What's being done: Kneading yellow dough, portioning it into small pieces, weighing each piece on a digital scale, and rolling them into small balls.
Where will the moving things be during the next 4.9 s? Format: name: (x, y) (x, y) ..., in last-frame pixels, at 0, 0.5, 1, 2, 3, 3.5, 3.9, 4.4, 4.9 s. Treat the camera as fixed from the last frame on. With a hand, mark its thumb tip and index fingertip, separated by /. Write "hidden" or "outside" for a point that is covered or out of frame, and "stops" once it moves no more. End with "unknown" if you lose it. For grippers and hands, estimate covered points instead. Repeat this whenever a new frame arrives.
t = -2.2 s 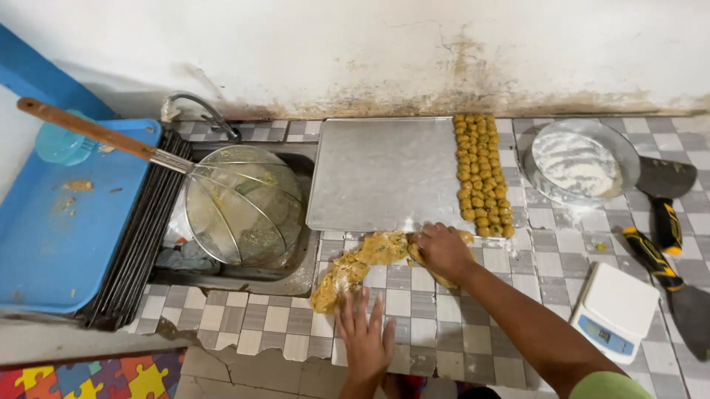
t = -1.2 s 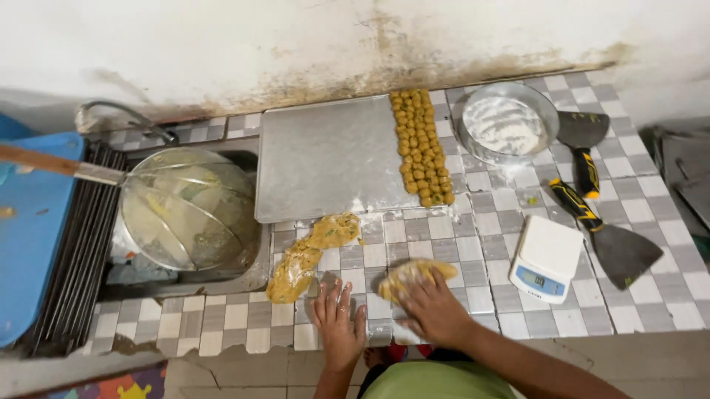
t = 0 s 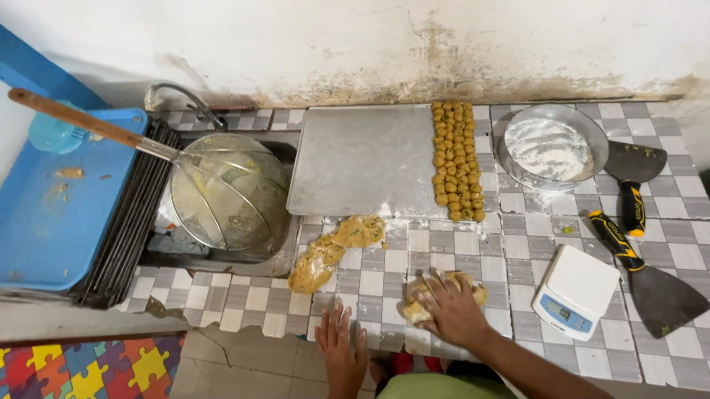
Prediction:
yellow dough log: (444, 295) (430, 269) (433, 277) (449, 265) (556, 170) (540, 136) (486, 242) (472, 239) (472, 269)
left hand: (361, 332)/(350, 310) (372, 315)/(362, 295) (428, 289)/(428, 263) (402, 298)/(386, 270) (400, 300)/(390, 283) (398, 302)/(387, 282) (396, 302)/(384, 281) (396, 310)/(380, 284) (394, 306)/(372, 282)
right hand: (414, 323)/(413, 291) (401, 299)/(409, 255) (437, 289)/(437, 266) (440, 281)/(440, 251) (560, 174)/(560, 164) (546, 141)/(547, 126) (495, 270)/(490, 237) (469, 236)/(475, 238) (460, 222)/(457, 209)

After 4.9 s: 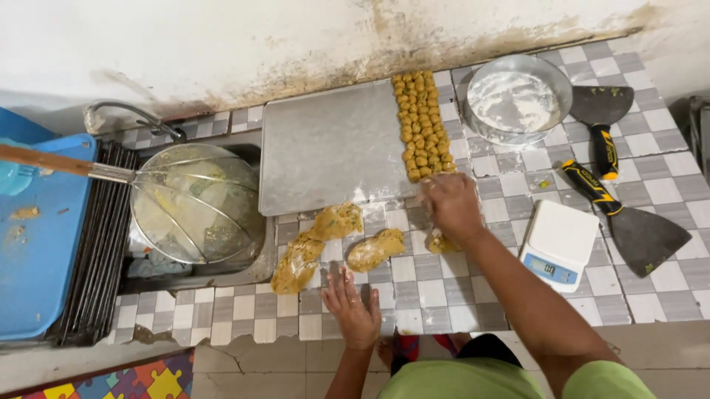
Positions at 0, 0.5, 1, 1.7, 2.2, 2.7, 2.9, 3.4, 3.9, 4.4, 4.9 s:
yellow dough log: (444, 241) (432, 194) (432, 223) (440, 250) (443, 240) (434, 239) (441, 275) (460, 267) (464, 245) (460, 267) (464, 271)
short yellow dough chunk: (375, 249) (375, 249) (375, 249) (375, 249) (375, 249) (378, 237) (370, 222) (369, 231) stops
left hand: (373, 291)/(348, 272) (373, 290)/(349, 272) (374, 286)/(352, 269) (378, 286)/(359, 265) (377, 288)/(358, 266) (391, 250)/(386, 225) (389, 232)/(375, 207) (456, 289)/(439, 251) (470, 251)/(443, 221) (507, 274)/(497, 255) (494, 275)/(485, 273)
right hand: (426, 195)/(421, 182) (417, 197)/(428, 168) (428, 220)/(433, 223) (429, 242)/(435, 213) (404, 225)/(416, 184) (405, 220)/(420, 189) (408, 310)/(420, 271) (429, 269)/(427, 239) (460, 248)/(465, 209) (568, 238)/(569, 213) (504, 277)/(499, 271)

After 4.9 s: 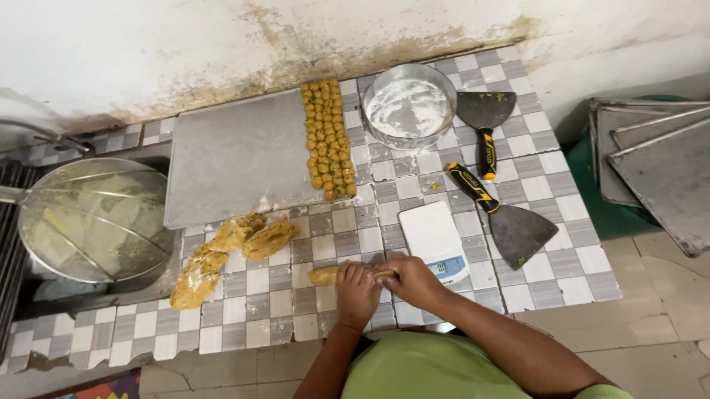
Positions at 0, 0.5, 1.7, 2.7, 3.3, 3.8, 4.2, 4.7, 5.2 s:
small yellow dough ball: hidden hidden (425, 222) (426, 219) (439, 234) (442, 233) (444, 232) (411, 244) (380, 256)
small yellow dough ball: hidden hidden hidden hidden (403, 258) (416, 234) (425, 215) (425, 215) (404, 240)
left hand: (382, 276)/(376, 275) (379, 280)/(374, 267) (387, 291)/(382, 292) (387, 286)/(385, 284) (386, 283)/(384, 278) (392, 286)/(383, 274) (382, 270)/(373, 250) (387, 266)/(406, 223) (316, 248)/(363, 219)
right hand: (380, 279)/(376, 273) (406, 256)/(401, 252) (437, 242)/(422, 233) (433, 234)/(422, 224) (403, 266)/(395, 251) (429, 223)/(419, 212) (441, 245)/(437, 219) (376, 323)/(378, 297) (415, 226)/(431, 197)

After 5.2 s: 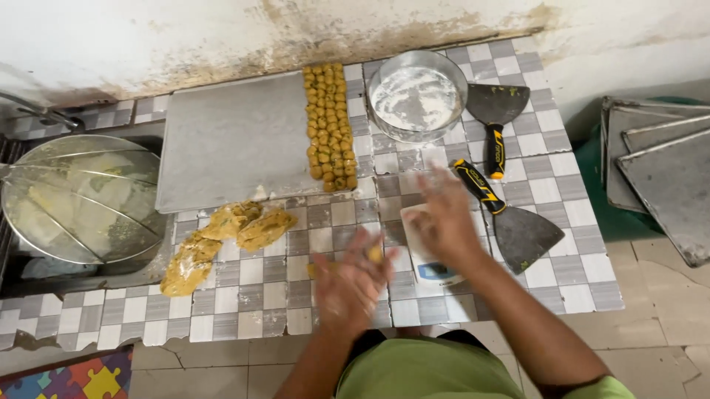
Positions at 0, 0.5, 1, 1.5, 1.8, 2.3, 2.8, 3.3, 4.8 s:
yellow dough log: (318, 269) (318, 269) (325, 273) (329, 275) (336, 270) (339, 273) (335, 278) (336, 276) (349, 278)
small yellow dough ball: (375, 254) (262, 119) stops
small yellow dough ball: (402, 241) (382, 260) (336, 182) (299, 121) stops
small yellow dough ball: hidden hidden hidden hidden hidden (420, 238) (431, 223) hidden (408, 222)
left hand: (310, 248)/(361, 220) (320, 220)/(336, 202) (248, 227)/(302, 211) (356, 301)/(360, 269) (363, 277)/(358, 267) (374, 276)/(369, 268) (363, 288)/(352, 278) (366, 280)/(360, 276) (350, 270)/(349, 263)
right hand: (415, 230)/(433, 200) (371, 267)/(379, 264) (298, 244)/(311, 226) (355, 292)/(355, 262) (360, 278)/(358, 264) (419, 249)/(409, 240) (358, 293)/(350, 272) (423, 220)/(415, 202) (415, 236)/(408, 219)

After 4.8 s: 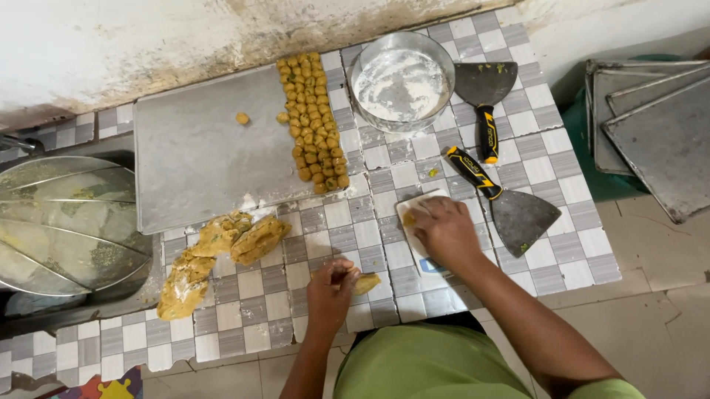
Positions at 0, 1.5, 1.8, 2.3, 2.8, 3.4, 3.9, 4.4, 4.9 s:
yellow dough log: (355, 283) (337, 283) (337, 283) (337, 283) (337, 283) (337, 283) (337, 283) (352, 278) (348, 285)
small yellow dough ball: (409, 219) (423, 211) (423, 211) hidden hidden (306, 196) (256, 135) stops
left hand: (355, 274)/(354, 267) (385, 294)/(394, 291) (389, 317)/(395, 289) (333, 280)/(348, 258) (325, 281)/(365, 242) (217, 242)/(257, 208) (387, 277)/(382, 273) (363, 288)/(358, 273) (367, 289)/(353, 280)
right hand: (417, 231)/(409, 215) (393, 293)/(381, 277) (406, 290)/(388, 275) (408, 220)/(398, 222) (337, 374)/(315, 305) (405, 217)/(420, 183) (382, 281)/(381, 273) (395, 266)/(384, 259) (373, 293)/(364, 287)

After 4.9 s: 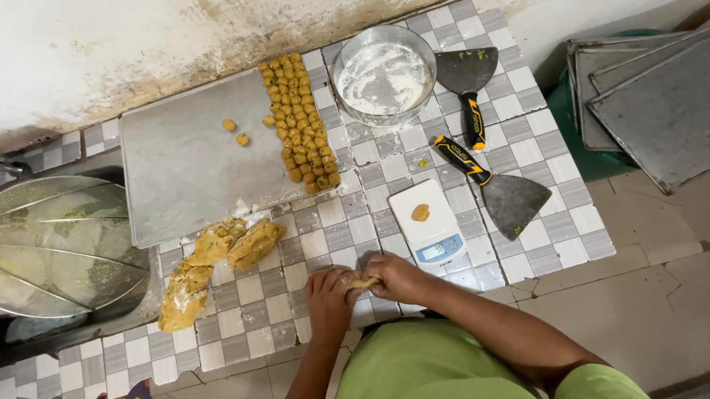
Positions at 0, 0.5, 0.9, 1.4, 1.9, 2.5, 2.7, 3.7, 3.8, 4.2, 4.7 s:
yellow dough log: (348, 283) (344, 277) (344, 277) (333, 280) (333, 280) (333, 280) (333, 280) (327, 278) (327, 279) (330, 279) (344, 276)
small yellow dough ball: (420, 212) (420, 212) (421, 212) (405, 218) (429, 208) hidden hidden (258, 167) stops
small yellow dough piece: hidden (423, 191) (433, 192) (445, 194) (457, 196) (440, 206) (431, 212) (434, 227) (433, 229) (397, 250) (426, 204)
left hand: (366, 284)/(353, 277) (367, 283)/(363, 276) (369, 282)/(368, 275) (412, 224)/(401, 211) (420, 217)/(428, 201) (387, 217)/(428, 189) (352, 272)/(377, 222) (372, 287)/(373, 276) (379, 284)/(379, 278) (411, 259)/(394, 253) (354, 282)/(353, 273)
right hand: (373, 288)/(364, 283) (430, 202)/(426, 182) (427, 200)/(421, 193) (415, 211)/(404, 204) (460, 207)/(451, 189) (390, 290)/(366, 249) (365, 318)/(341, 286) (438, 216)/(426, 213) (435, 222)/(423, 216) (403, 248)/(396, 234) (370, 276)/(355, 255)

